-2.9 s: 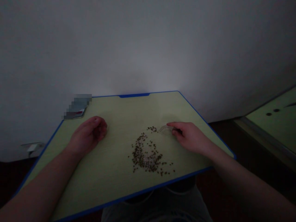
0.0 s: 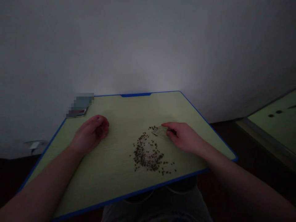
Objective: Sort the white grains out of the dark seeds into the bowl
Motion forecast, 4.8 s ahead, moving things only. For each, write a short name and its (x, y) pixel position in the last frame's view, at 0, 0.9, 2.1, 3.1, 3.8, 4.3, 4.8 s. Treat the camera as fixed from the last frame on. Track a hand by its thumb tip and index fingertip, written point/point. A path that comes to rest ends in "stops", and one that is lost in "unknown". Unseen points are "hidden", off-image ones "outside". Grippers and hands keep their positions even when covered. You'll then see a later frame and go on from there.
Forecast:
small clear plastic scraper: (160, 131) (172, 127) (167, 130) (165, 128) (166, 129) (169, 127) (166, 127)
right hand: (169, 130)/(161, 125) (179, 129)/(173, 123) (174, 131)/(166, 125) (173, 129)/(165, 123) (173, 128)/(165, 124) (175, 128)/(168, 123) (173, 127)/(166, 122)

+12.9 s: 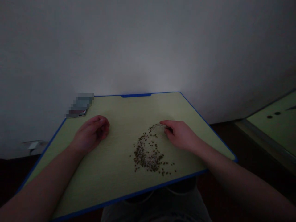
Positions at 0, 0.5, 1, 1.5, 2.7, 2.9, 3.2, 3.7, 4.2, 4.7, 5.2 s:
small clear plastic scraper: (159, 128) (161, 131) (159, 128) (162, 127) (162, 126) (161, 124) (165, 124) (159, 129) (161, 128) (166, 122) (161, 127)
right hand: (167, 129)/(160, 123) (168, 131)/(160, 126) (167, 130)/(160, 124) (169, 128)/(163, 122) (168, 126)/(162, 121) (168, 125)/(162, 120) (171, 125)/(165, 119) (167, 130)/(160, 124) (168, 129)/(162, 123) (172, 124)/(166, 118) (169, 127)/(162, 122)

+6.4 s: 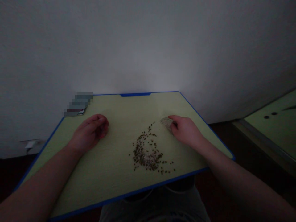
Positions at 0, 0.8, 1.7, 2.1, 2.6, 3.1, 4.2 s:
small clear plastic scraper: (167, 123) (155, 124) (164, 123) (158, 124) (166, 123) (159, 121) (183, 141)
right hand: (172, 123)/(167, 118) (162, 124)/(155, 119) (171, 124)/(165, 118) (165, 126)/(159, 121) (172, 124)/(167, 119) (165, 121)/(157, 116) (188, 147)/(183, 137)

